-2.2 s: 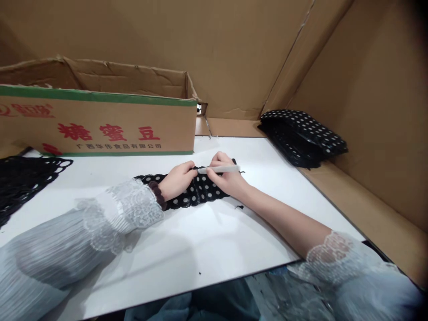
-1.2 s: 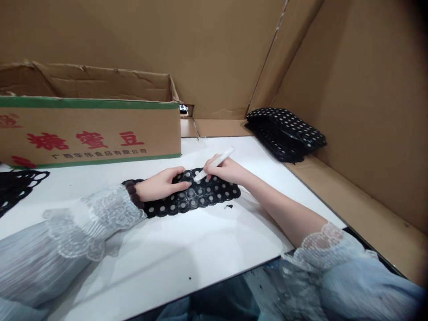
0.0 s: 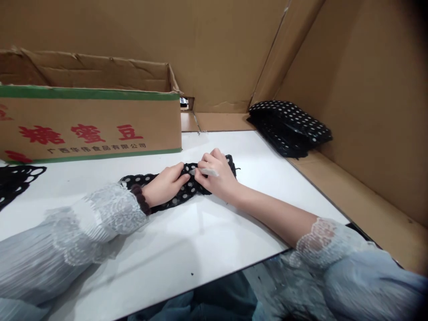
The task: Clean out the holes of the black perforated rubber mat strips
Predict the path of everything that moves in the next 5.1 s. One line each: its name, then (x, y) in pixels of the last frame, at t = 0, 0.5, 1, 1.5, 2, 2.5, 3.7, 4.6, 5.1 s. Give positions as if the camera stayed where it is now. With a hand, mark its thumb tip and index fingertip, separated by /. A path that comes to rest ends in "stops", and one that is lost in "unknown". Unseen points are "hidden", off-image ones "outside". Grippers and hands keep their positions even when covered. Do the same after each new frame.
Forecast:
black perforated mat strip: (181, 193) (178, 193) (174, 196) (175, 204) (171, 197) (174, 185) (172, 183) (179, 190) (175, 194)
white pen-shaped tool: (206, 172) (227, 159) (216, 171) (211, 184) (218, 163) (210, 169) (204, 166) (230, 154) (218, 159)
left hand: (191, 174)/(185, 177) (192, 173)/(189, 176) (189, 187)/(180, 187) (190, 188)/(183, 193) (185, 184)/(177, 175) (188, 195)/(180, 193) (187, 185)/(186, 187) (183, 171)/(188, 170) (184, 173)/(189, 172)
right hand: (196, 169)/(200, 177) (215, 158)/(217, 169) (205, 175)/(210, 184) (196, 183)/(203, 190) (206, 170)/(206, 169) (202, 178)/(207, 173) (197, 178)/(201, 176) (213, 154)/(213, 157) (205, 162)/(203, 163)

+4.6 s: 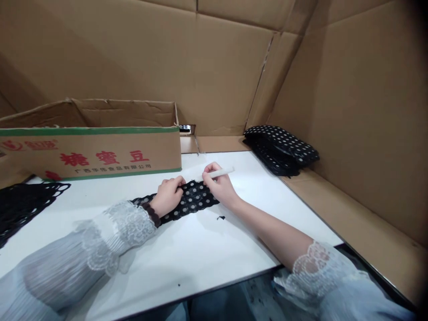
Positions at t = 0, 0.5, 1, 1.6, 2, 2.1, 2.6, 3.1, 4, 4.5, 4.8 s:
black perforated mat strip: (175, 205) (171, 208) (172, 209) (173, 210) (173, 213) (173, 213) (174, 213) (174, 213) (172, 213) (170, 214) (169, 215)
white pen-shaped tool: (219, 173) (209, 177) (209, 181) (211, 178) (210, 178) (209, 179) (206, 179) (211, 179) (212, 175) (209, 183) (206, 182)
left hand: (180, 188)/(185, 187) (180, 189)/(185, 189) (181, 190)/(187, 189) (184, 189)/(186, 189) (188, 189)/(187, 194) (188, 189)/(186, 195) (188, 188)/(185, 195) (191, 194)/(187, 197) (190, 190)/(186, 193) (193, 207)/(185, 194) (193, 207)/(180, 203)
right hand: (205, 173)/(205, 175) (197, 180)/(197, 181) (197, 182)/(200, 188) (200, 179)/(202, 186) (198, 179)/(200, 187) (197, 181)/(199, 188) (195, 180)/(200, 189) (199, 183)/(206, 192) (199, 180)/(204, 191) (200, 184)/(206, 193) (197, 187)/(203, 195)

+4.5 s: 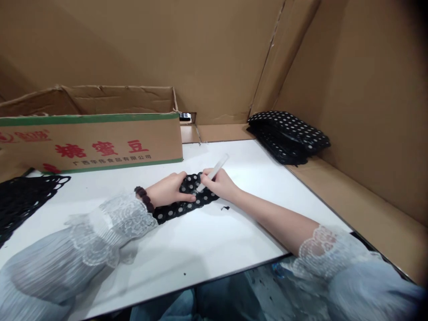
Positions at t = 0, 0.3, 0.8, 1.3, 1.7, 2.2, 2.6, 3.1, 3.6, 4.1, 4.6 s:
black perforated mat strip: (174, 205) (173, 206) (171, 208) (168, 206) (169, 205) (169, 206) (168, 203) (168, 208) (167, 207) (167, 209) (169, 212)
white pen-shaped tool: (213, 173) (210, 173) (215, 184) (220, 182) (221, 178) (217, 181) (214, 186) (228, 173) (221, 189) (214, 205) (231, 178)
left hand: (197, 197)/(188, 185) (197, 198)/(184, 194) (193, 193)/(184, 195) (191, 192)/(189, 194) (190, 194)/(188, 197) (191, 192)/(190, 195) (194, 184)/(194, 187) (196, 198)/(194, 196) (192, 201)/(186, 201) (194, 200)/(189, 201) (193, 205)/(189, 204)
right hand: (203, 175)/(210, 184) (201, 178)/(207, 185) (199, 190)/(208, 196) (200, 179)/(202, 188) (203, 185)/(207, 195) (199, 183)/(205, 194) (197, 178)/(200, 184) (206, 177)/(211, 189) (203, 192)/(211, 201) (197, 192)/(201, 197) (210, 170)/(208, 180)

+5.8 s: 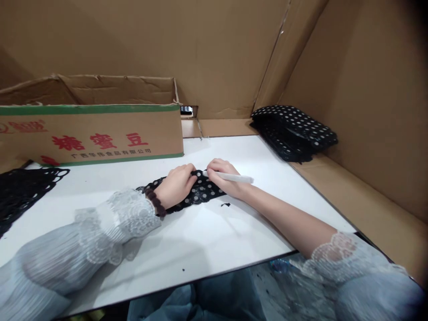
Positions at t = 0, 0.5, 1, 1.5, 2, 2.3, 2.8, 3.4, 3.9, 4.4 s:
black perforated mat strip: (179, 200) (178, 200) (178, 200) (180, 207) (182, 201) (183, 203) (179, 208) (180, 205) (179, 205) (181, 210)
white pen-shaped tool: (231, 177) (226, 178) (229, 174) (218, 191) (231, 169) (229, 174) (218, 187) (227, 179) (233, 183) (228, 198)
left hand: (198, 176)/(197, 178) (199, 176)/(198, 180) (198, 173)/(194, 180) (199, 176)/(196, 184) (200, 176)/(196, 181) (202, 184)/(196, 185) (202, 183)/(197, 187) (204, 195)/(196, 185) (205, 194)/(196, 195) (208, 194)/(201, 195)
right hand: (209, 170)/(210, 180) (207, 172)/(209, 183) (210, 170)/(212, 184) (201, 174)/(203, 180) (210, 173)/(216, 187) (208, 176)/(214, 189) (203, 174)/(207, 180) (208, 180)/(218, 188) (213, 186)/(224, 191) (209, 187)/(214, 193)

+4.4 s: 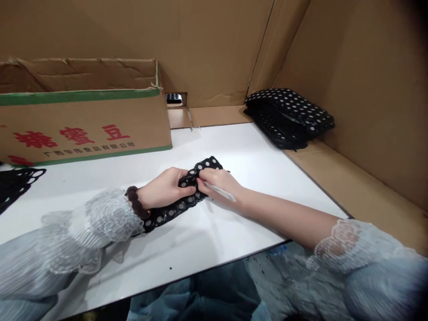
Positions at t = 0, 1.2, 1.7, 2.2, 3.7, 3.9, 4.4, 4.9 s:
black perforated mat strip: (169, 206) (164, 186) (162, 185) (158, 185) (162, 181) (163, 180) (159, 180) (157, 181)
white pen-shaped tool: (219, 191) (216, 165) (214, 165) (210, 164) (220, 160) (218, 160) (215, 159) (213, 158)
right hand: (198, 180)/(205, 186) (206, 177)/(208, 173) (205, 176)/(209, 172) (202, 178)/(206, 173) (210, 171)/(213, 167) (209, 171)/(211, 167) (206, 173)/(209, 169) (205, 175)/(207, 171)

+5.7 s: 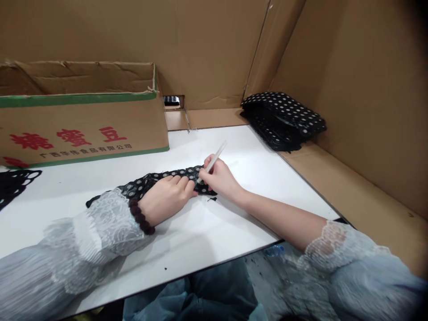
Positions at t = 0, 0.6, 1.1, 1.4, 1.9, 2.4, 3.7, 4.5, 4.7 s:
black perforated mat strip: (155, 183) (154, 183) (152, 184) (152, 183) (158, 188) (158, 188) (166, 190) stops
white pen-shaped tool: (213, 160) (211, 161) (211, 160) (206, 158) (222, 151) (214, 160) (217, 165) (214, 160) (219, 158)
left hand: (195, 193)/(184, 192) (185, 185)/(184, 189) (188, 184)/(188, 186) (188, 184)/(187, 184) (191, 181)/(186, 179) (186, 176)/(186, 167) (188, 167)/(186, 175) (186, 167)/(181, 175) (186, 165)/(181, 173)
right hand: (203, 170)/(207, 167) (201, 171)/(205, 170) (202, 171)/(206, 169) (201, 172)/(203, 168) (207, 157)/(209, 157) (203, 163)/(203, 166) (202, 164)/(205, 171) (201, 161)/(206, 168) (205, 163)/(209, 170)

